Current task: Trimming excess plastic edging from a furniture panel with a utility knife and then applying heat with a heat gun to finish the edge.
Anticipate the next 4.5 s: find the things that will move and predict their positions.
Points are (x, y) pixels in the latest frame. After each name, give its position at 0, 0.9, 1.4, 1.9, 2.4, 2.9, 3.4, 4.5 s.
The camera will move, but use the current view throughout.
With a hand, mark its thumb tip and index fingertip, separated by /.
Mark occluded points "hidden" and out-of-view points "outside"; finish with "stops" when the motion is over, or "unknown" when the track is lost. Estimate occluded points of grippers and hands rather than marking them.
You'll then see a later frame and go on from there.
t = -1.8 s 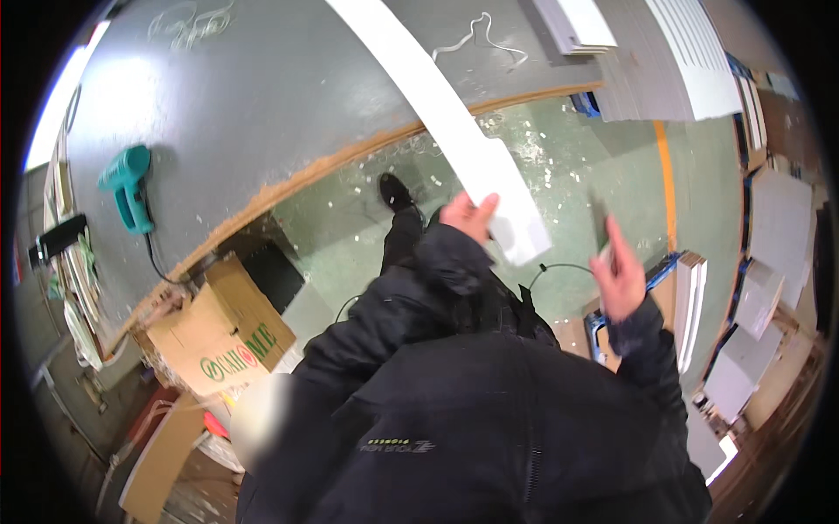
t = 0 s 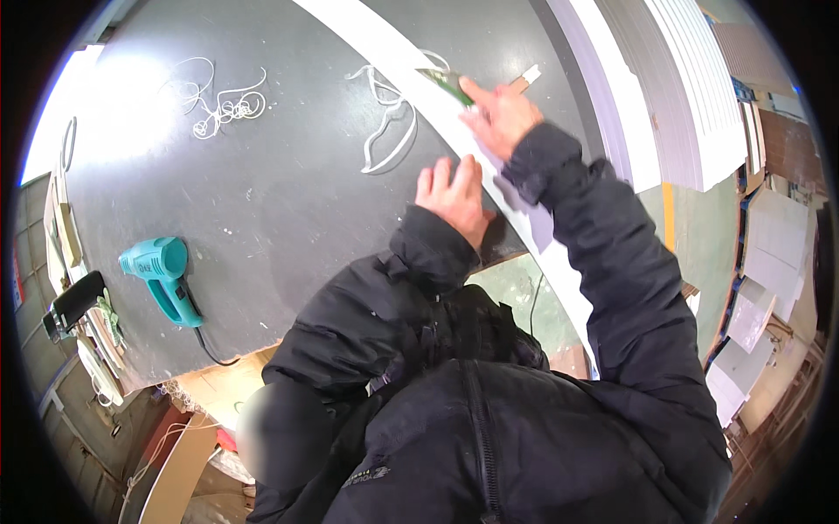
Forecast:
long white furniture panel: (472, 147) (467, 212) (455, 199) (446, 191) (440, 189) (456, 195) (433, 216) (473, 223)
green-bladed knife with pale handle: (459, 92) (550, 278) (427, 136) (407, 107) outside (467, 194) (346, 136) (416, 286)
thin white strip of trimmed edging: (391, 115) (480, 269) (470, 168) (452, 227) (426, 104) (431, 224) (373, 193) (386, 288)
left hand: (486, 218)/(481, 168) (379, 143)/(341, 102) (396, 167)/(363, 119) (399, 171)/(367, 122) (409, 168)/(371, 121) (374, 157)/(369, 118) (378, 156)/(376, 123) (339, 144)/(349, 116)
right hand: (463, 121)/(467, 85) (547, 288)/(547, 261) (441, 155)/(435, 127) (425, 129)/(421, 99) (362, 18)/outside (453, 170)/(457, 139) (365, 101)/(367, 124) (419, 312)/(413, 245)

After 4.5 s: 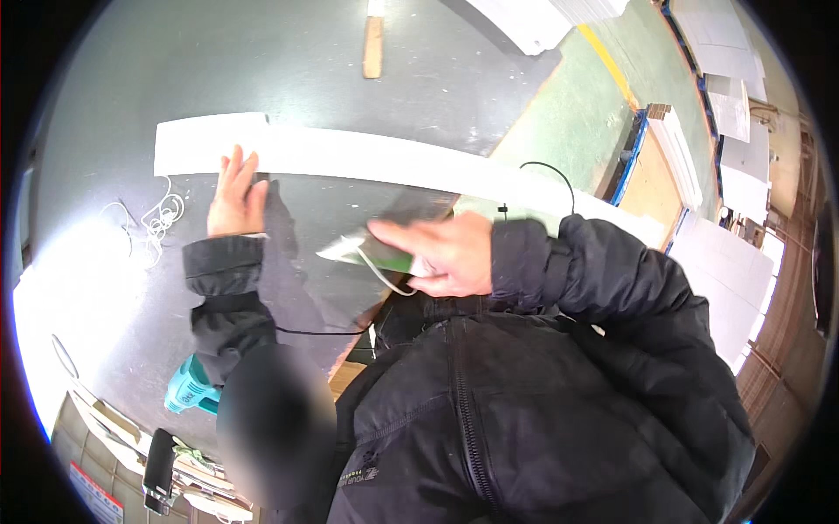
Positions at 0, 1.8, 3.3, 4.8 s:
long white furniture panel: (426, 165) (626, 195) (150, 186) (237, 195)
green-bladed knife with pale handle: (400, 261) (275, 289) (572, 238) (401, 162)
thin white strip of trimmed edging: (383, 275) (431, 293) (305, 395) hidden
left hand: (262, 183)/(254, 155) (375, 186)/(392, 127) (320, 358)/(329, 344) (417, 226)/(346, 210)
right hand: (423, 277)/(377, 226) (728, 219)/(726, 198) (567, 250)/(554, 217) (426, 169)/(401, 145)

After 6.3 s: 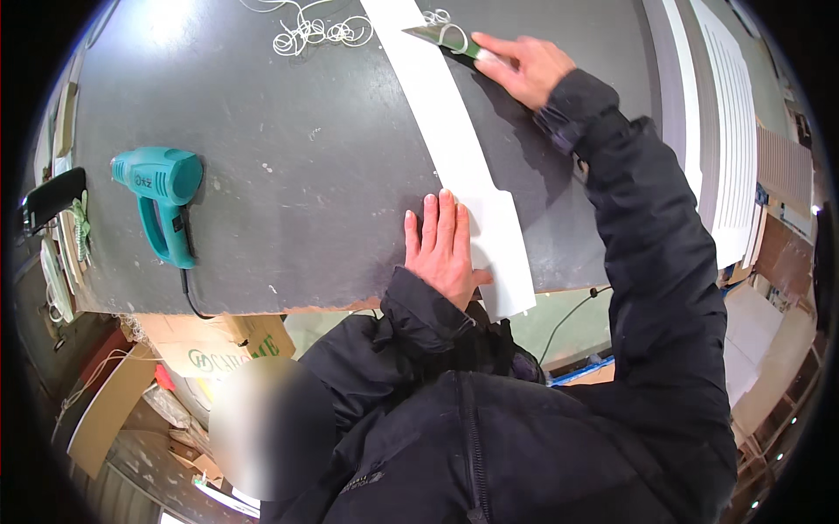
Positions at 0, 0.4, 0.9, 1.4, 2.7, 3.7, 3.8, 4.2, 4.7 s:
long white furniture panel: (404, 46) (497, 134) (508, 216) (495, 207) (465, 102) (496, 193) (496, 194) (497, 181) (504, 189)
green-bladed knife with pale handle: (475, 51) (585, 256) (543, 404) (580, 323) (442, 12) (552, 235) (529, 191) (508, 143) (534, 205)
left hand: (479, 281)/(456, 207) (531, 338)/(537, 294) (491, 190)/(465, 120) (490, 203)/(461, 128) (496, 233)/(497, 183) (438, 143)/(418, 97) (438, 145)/(417, 98) (445, 159)/(429, 104) (441, 155)/(427, 104)
right hand: (482, 68)/(477, 43) (584, 276)/(593, 242) (539, 415)/(547, 393) (577, 337)/(585, 314) (451, 28)/(452, 11) (553, 254)/(554, 221) (530, 209)/(529, 173) (487, 107)/(480, 96) (517, 182)/(515, 156)

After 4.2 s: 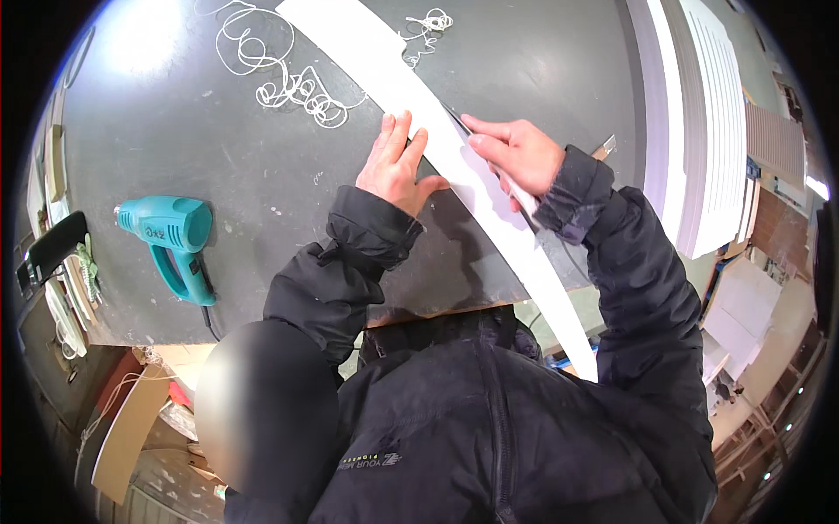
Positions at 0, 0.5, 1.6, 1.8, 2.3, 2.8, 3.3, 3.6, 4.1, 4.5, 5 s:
long white furniture panel: (492, 207) (499, 212) (483, 206) (492, 215) (497, 207) (448, 160) (489, 205) (482, 197) (453, 213) (428, 212) (413, 415)
green-bladed knife with pale handle: (501, 170) (527, 224) (432, 93) (426, 81) (435, 70) outside outside stops
teal heat gun: (169, 232) (169, 232) (169, 232) (169, 232) (169, 232) (169, 232) (169, 232) (169, 232) (172, 228) (171, 206) (532, 453)
left hand: (441, 183)/(423, 132) (438, 179)/(421, 132) (422, 188)/(422, 137) (419, 188)/(422, 135) (421, 191)/(423, 137) (425, 197)/(423, 143) (426, 184)/(421, 134) (415, 184)/(404, 135) (220, 249)/(184, 241) (207, 224)/(191, 210) (460, 442)/(467, 439)
right hand: (480, 139)/(472, 121) (511, 206)/(508, 177) (441, 113)/(441, 84) (434, 101)/(436, 72) (440, 88)/(439, 62) (363, 1)/outside (536, 200)/(550, 172) (548, 320)/(567, 293) (540, 317)/(561, 290) (509, 353)/(534, 334) (500, 429)/(508, 402)

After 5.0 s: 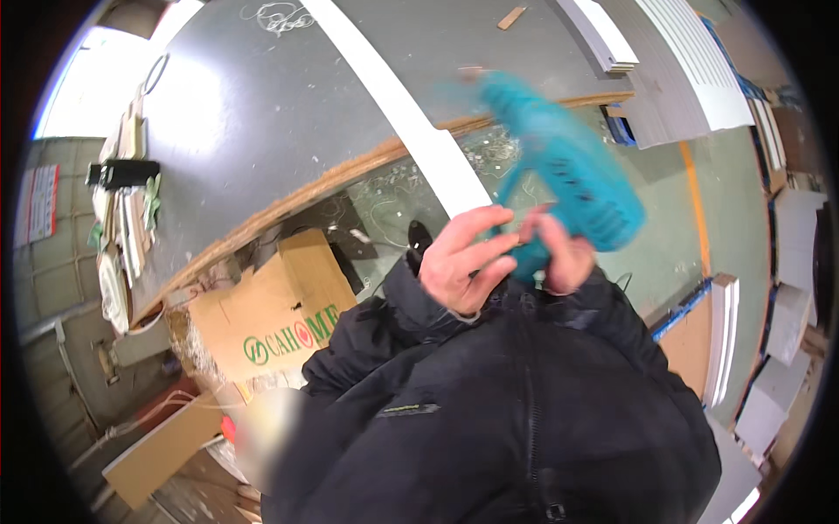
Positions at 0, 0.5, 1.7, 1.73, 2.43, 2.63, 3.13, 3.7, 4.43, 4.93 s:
long white furniture panel: (367, 65) (343, 78) (340, 128) (341, 127) (340, 115) (343, 122) (332, 104) (349, 100) (339, 107) (346, 121)
teal heat gun: (566, 164) (625, 221) (460, 136) (460, 135) (468, 110) (468, 98) (469, 42) (396, 2) (402, 15) (392, 14)
left hand: (489, 245)/(485, 210) (410, 233)/(402, 224) (394, 227)/(358, 221) (395, 227)/(358, 221) (403, 207)/(349, 203) (393, 223)/(360, 214) (368, 161)/(331, 146) (339, 74)/(341, 67) (333, 91)/(328, 78) (337, 101)/(332, 93)
right hand: (542, 227)/(539, 197) (630, 242)/(615, 235) (510, 155)/(495, 156) (510, 155)/(495, 157) (515, 136)/(500, 135) (513, 134)/(496, 132) (495, 80)/(489, 80) (422, 29)/(422, 31) (436, 42)/(434, 46) (423, 44)/(423, 46)

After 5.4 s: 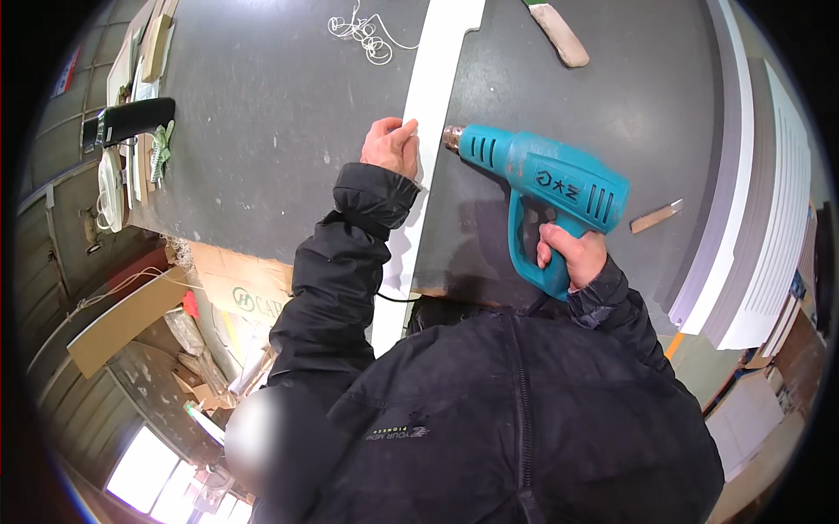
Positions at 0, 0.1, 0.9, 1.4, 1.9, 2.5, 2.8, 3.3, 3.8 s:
teal heat gun: (547, 177) (549, 162) (581, 173) (586, 179) (562, 181) (542, 164) (560, 157) (594, 172) (598, 179)
left hand: (413, 137)/(411, 122) (413, 134)/(412, 118) (439, 126)/(419, 97) (438, 131)/(417, 104) (428, 144)/(407, 102) (405, 155)/(407, 107) (427, 131)/(408, 104) (442, 128)/(413, 114) (431, 140)/(409, 108)
right hand: (546, 227)/(544, 220) (543, 217)/(540, 208) (573, 224)/(571, 204) (575, 229)/(572, 212) (557, 235)/(553, 233) (542, 218)/(538, 206) (550, 209)/(548, 202) (579, 219)/(579, 215) (583, 227)/(581, 210)

